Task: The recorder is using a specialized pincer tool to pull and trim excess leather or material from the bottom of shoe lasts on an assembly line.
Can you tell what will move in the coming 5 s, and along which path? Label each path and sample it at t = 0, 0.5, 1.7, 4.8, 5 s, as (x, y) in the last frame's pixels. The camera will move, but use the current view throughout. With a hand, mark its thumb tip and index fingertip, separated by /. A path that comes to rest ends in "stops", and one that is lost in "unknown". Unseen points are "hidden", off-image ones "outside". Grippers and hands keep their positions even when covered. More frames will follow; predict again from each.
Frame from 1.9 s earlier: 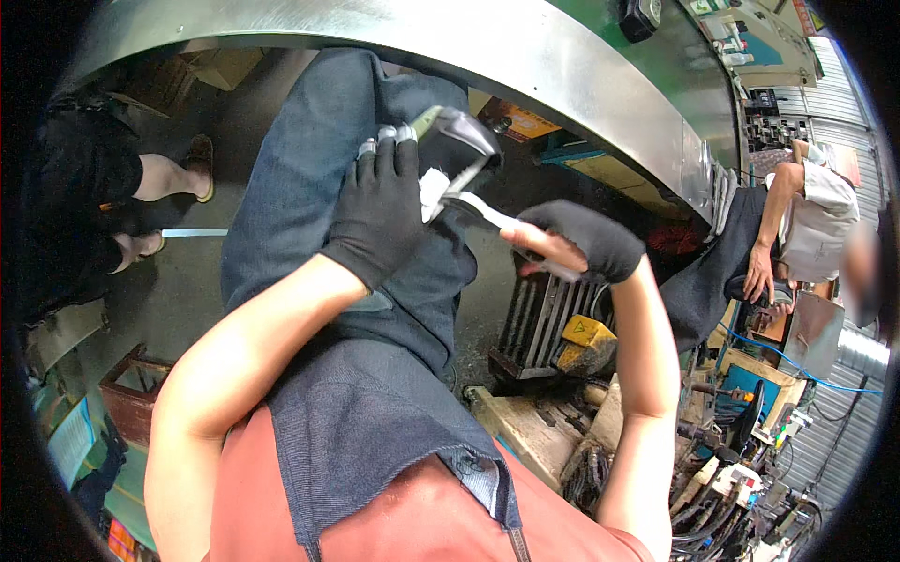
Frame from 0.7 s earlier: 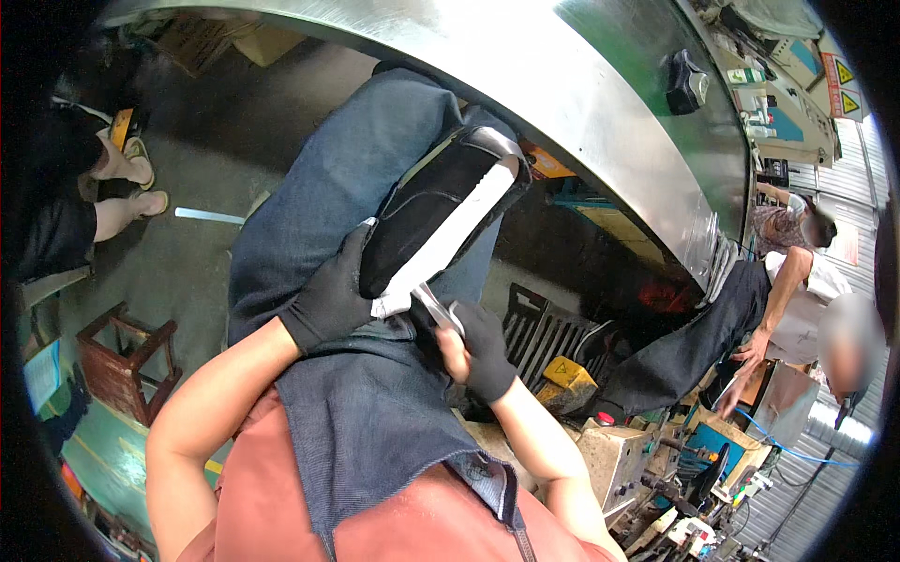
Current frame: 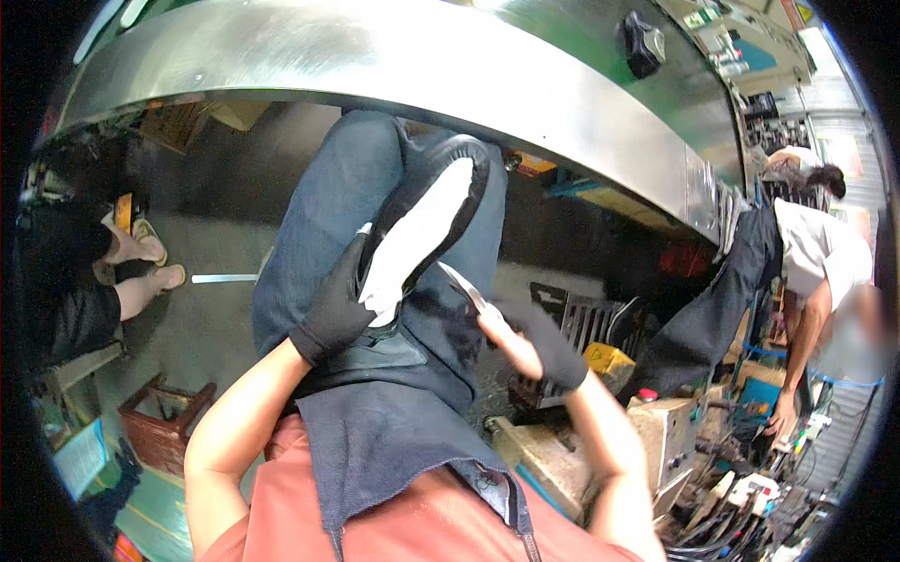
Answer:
metal lasting pincers: (478, 301) (441, 286) (505, 247) (464, 240) (482, 234)
black shoe on last with white insole: (422, 232) (406, 213) (404, 221) hidden hidden
black shoe on last with white insole: hidden hidden hidden (427, 48) (350, 211)
left hand: (397, 291)/(370, 226) (369, 249)/(363, 222) (396, 227)/(376, 184) (373, 29)/(372, 2) (301, 149)/(311, 105)
right hand: (477, 320)/(484, 332) (456, 290)/(473, 291) (506, 273)/(533, 267) (470, 238)/(451, 259) (488, 241)/(462, 272)

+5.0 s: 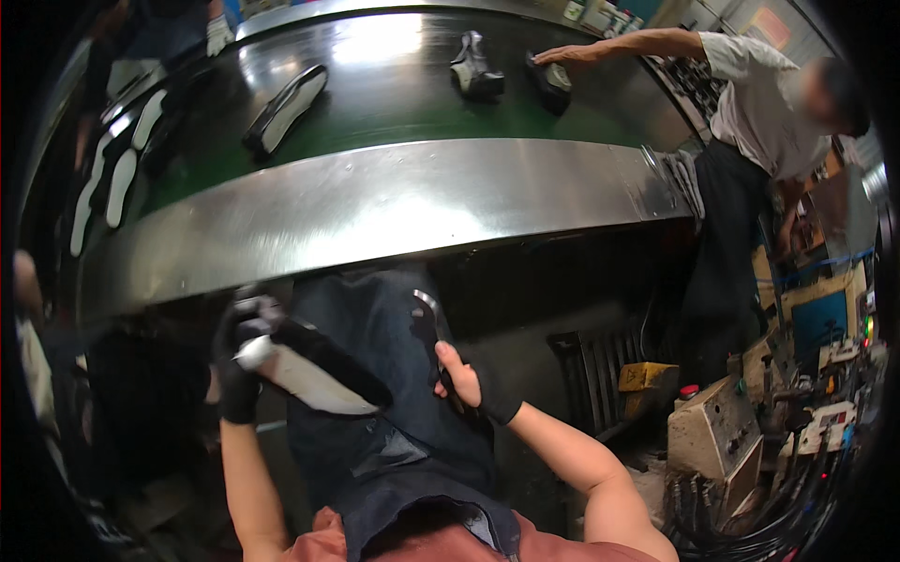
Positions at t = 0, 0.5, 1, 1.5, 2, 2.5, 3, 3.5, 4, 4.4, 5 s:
metal lasting pincers: (435, 341) (363, 396) (353, 370) (396, 436) (393, 406) (391, 370) (396, 363) (416, 359) (421, 391) (377, 416) (460, 400)
black shoe on last with white insole: (316, 368) (340, 379) (335, 380) (354, 398) (396, 452) (367, 367) (375, 370) (381, 366) (373, 373) (375, 360) (318, 411)
left hand: (265, 340)/(260, 302) (290, 300)/(343, 310) (301, 318)/(337, 317) (315, 377)/(343, 353) (333, 407)/(376, 389) (334, 353)/(333, 333) (387, 400)/(336, 365) (356, 348)/(341, 333) (349, 415)/(356, 399) (383, 412)/(365, 390) (296, 437)/(272, 366)
right hand: (439, 346)/(433, 377) (371, 381)/(368, 416) (358, 393)/(362, 407) (388, 450)/(391, 440) (439, 481)/(442, 462) (383, 401)/(385, 412) (404, 375)/(431, 373) (421, 367)/(449, 373) (427, 406)/(443, 415) (393, 436)/(409, 426) (460, 416)/(472, 424)

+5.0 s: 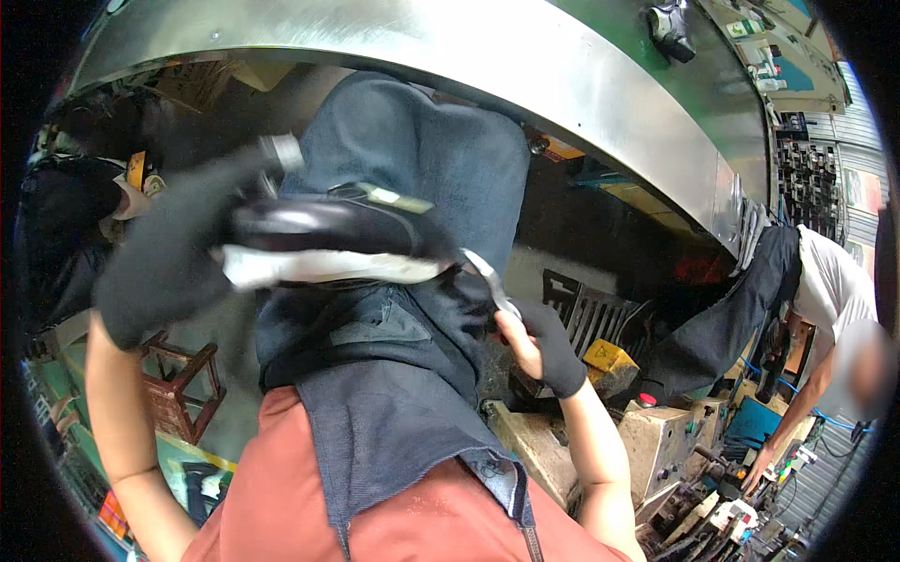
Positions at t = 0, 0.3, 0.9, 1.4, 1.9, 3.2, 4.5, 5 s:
metal lasting pincers: (498, 295) (501, 286) (449, 244) (395, 296) (458, 240) (490, 288) (485, 247) (463, 291)
black shoe on last with white insole: (342, 242) (435, 210) (428, 190) (411, 191) (435, 197) (420, 214) hidden hidden
black shoe on last with white insole: hidden hidden hidden hidden hidden hidden (376, 62) (406, 216)
left hand: (289, 272)/(302, 152) (411, 253)/(383, 179) (401, 208)/(405, 190) (385, 198)/(400, 174) (401, 169)/(425, 192) (418, 278)/(387, 165) (266, 81)/(269, 44) (448, 112)/(446, 115)
right hand: (493, 315)/(495, 328) (501, 310)/(490, 315) (468, 258)/(483, 271) (423, 305)/(435, 291) (472, 267)/(485, 267) (489, 307)/(466, 333) (487, 256)/(459, 275) (462, 322)/(427, 333)

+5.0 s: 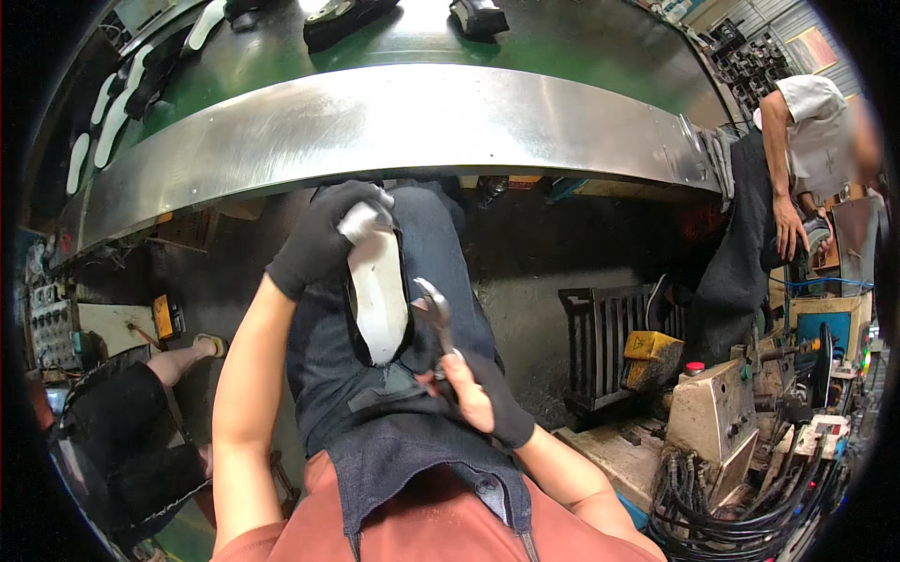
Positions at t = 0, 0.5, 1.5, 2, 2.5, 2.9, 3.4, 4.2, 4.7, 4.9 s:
metal lasting pincers: (442, 332) (388, 285) (433, 354) (432, 381) (432, 409) (452, 383) (482, 344) (431, 285) (438, 280) (422, 313)
black shoe on last with white insole: (377, 288) (373, 287) (372, 321) (406, 394) (393, 356) (396, 379) (415, 301) (405, 262) (402, 276) (400, 284)
left hand: (377, 202)/(380, 203) (330, 182)/(385, 209) (354, 273)/(387, 260) (342, 338)/(387, 317) (372, 332)/(374, 300) (326, 314)/(361, 293) (356, 293)/(362, 271) (404, 303)/(369, 263) (401, 280)/(362, 240) (395, 335)/(362, 295)
right hand: (443, 355)/(427, 374) (391, 287)/(382, 321) (425, 378)/(422, 360) (446, 446)/(453, 422) (409, 410)/(397, 393) (427, 426)/(414, 398) (427, 373)/(408, 363) (441, 298)/(460, 293) (454, 304)/(484, 289) (434, 331)/(446, 329)

